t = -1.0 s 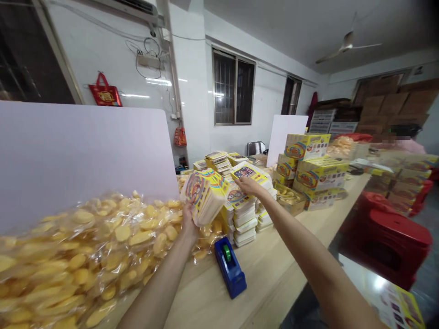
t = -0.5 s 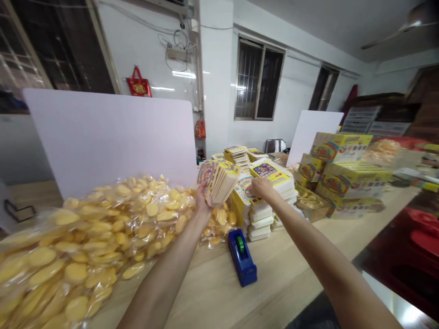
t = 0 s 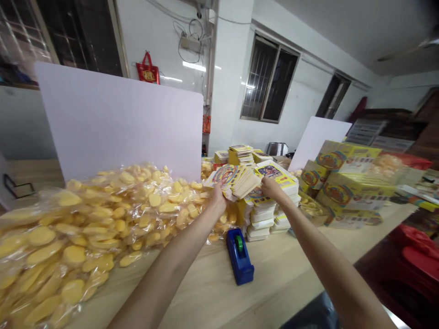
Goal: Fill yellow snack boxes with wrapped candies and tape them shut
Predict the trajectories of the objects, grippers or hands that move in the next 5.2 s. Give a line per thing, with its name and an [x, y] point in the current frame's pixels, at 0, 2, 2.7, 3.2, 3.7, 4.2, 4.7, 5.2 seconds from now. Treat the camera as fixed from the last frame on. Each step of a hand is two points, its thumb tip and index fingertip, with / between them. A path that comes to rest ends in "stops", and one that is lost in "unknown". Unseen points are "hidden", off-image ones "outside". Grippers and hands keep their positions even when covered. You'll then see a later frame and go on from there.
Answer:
stack of flat yellow snack boxes: [235, 180] [225, 194] [224, 197] [222, 198] [224, 197] [221, 199] [225, 199] [228, 197]
left hand: [228, 179]/[233, 175] [221, 192]/[224, 187] [216, 191]/[220, 186] [215, 192]/[217, 186] [217, 191]/[222, 186] [210, 188]/[218, 184] [210, 190]/[218, 186] [216, 187]/[223, 184]
right hand: [260, 185]/[260, 184] [243, 185]/[247, 186] [244, 179]/[251, 183] [246, 180]/[254, 182] [244, 182]/[250, 186] [239, 184]/[244, 184] [248, 185]/[255, 184] [243, 178]/[247, 176]

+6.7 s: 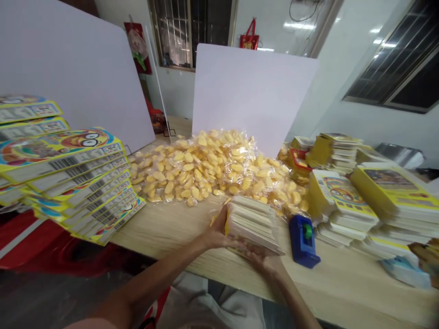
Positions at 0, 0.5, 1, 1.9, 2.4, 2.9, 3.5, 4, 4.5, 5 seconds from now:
stack of flat yellow snack boxes: [252, 226] [261, 231] [270, 236] [144, 233] [146, 235] [143, 231] stops
yellow snack box: hidden hidden hidden hidden hidden [155, 225] [235, 293] outside outside outside

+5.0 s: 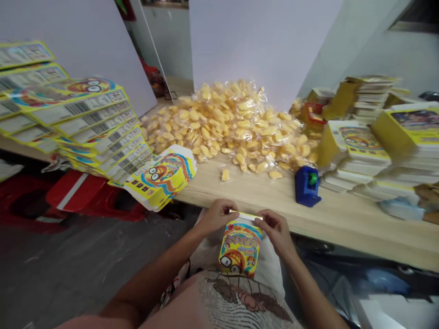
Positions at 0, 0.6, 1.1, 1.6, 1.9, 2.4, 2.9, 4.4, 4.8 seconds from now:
yellow snack box: [241, 245] [237, 244] [237, 217] [229, 216] [232, 217] [227, 228] [235, 226] [264, 202] [264, 202]
yellow snack box: hidden hidden hidden hidden hidden hidden hidden [155, 172] [196, 174]
left hand: [239, 215]/[238, 218] [239, 220]/[238, 218] [246, 192]/[244, 189] [243, 185]/[243, 183] [250, 188]/[249, 187] [254, 205]/[255, 203] [259, 213]/[262, 209] [169, 182]/[152, 150] [205, 190]/[185, 155]
right hand: [255, 219]/[256, 220] [263, 223]/[261, 215] [314, 185]/[312, 190] [315, 197]/[311, 201] [310, 198]/[310, 205] [254, 210]/[261, 213] [261, 218]/[252, 215] [168, 154]/[173, 156] [210, 189]/[211, 179]

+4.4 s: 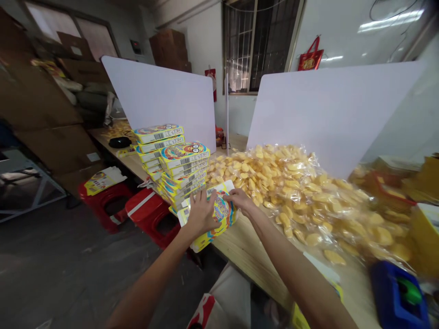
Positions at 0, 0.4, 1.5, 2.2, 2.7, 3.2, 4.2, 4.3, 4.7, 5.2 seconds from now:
yellow snack box: [211, 209] [250, 227] outside outside [287, 323] [275, 301] outside outside [275, 284] [274, 282]
left hand: [218, 222]/[214, 191] [255, 246]/[244, 206] [284, 313]/[285, 316] [288, 318]/[287, 321] [292, 281]/[295, 283] [284, 261]/[283, 260] [314, 322]/[314, 319] [313, 314]/[312, 311] [260, 283]/[273, 262] [272, 293]/[275, 266]
right hand: [225, 197]/[228, 199] [262, 248]/[261, 235] outside outside outside/[438, 324] unknown

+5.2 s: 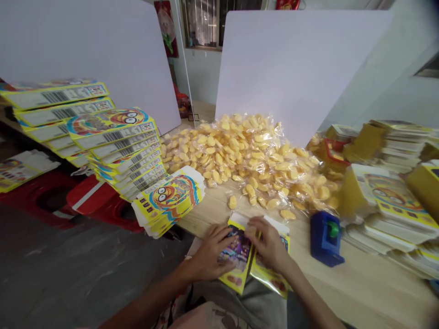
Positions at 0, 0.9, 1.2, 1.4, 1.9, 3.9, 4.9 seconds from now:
yellow snack box: [233, 253] [231, 239] stops
wrapped yellow candy: [233, 202] [236, 198] [246, 202] [239, 210] hidden hidden hidden
wrapped yellow candy: hidden [259, 197] [261, 204] [251, 208] hidden hidden hidden
wrapped yellow candy: hidden hidden hidden hidden hidden [231, 198] [226, 215]
wrapped yellow candy: hidden hidden hidden hidden hidden [243, 201] [235, 216]
left hand: [232, 261]/[236, 237] [245, 187]/[241, 193] [249, 195]/[248, 197] [244, 204]/[243, 204] [232, 211]/[235, 211] [231, 195]/[231, 193] [230, 227]/[234, 208]
right hand: [247, 233]/[246, 227] [260, 187]/[260, 190] [268, 197]/[265, 199] [259, 202]/[258, 203] [244, 218]/[240, 218] [250, 190]/[248, 194] [239, 219]/[236, 213]

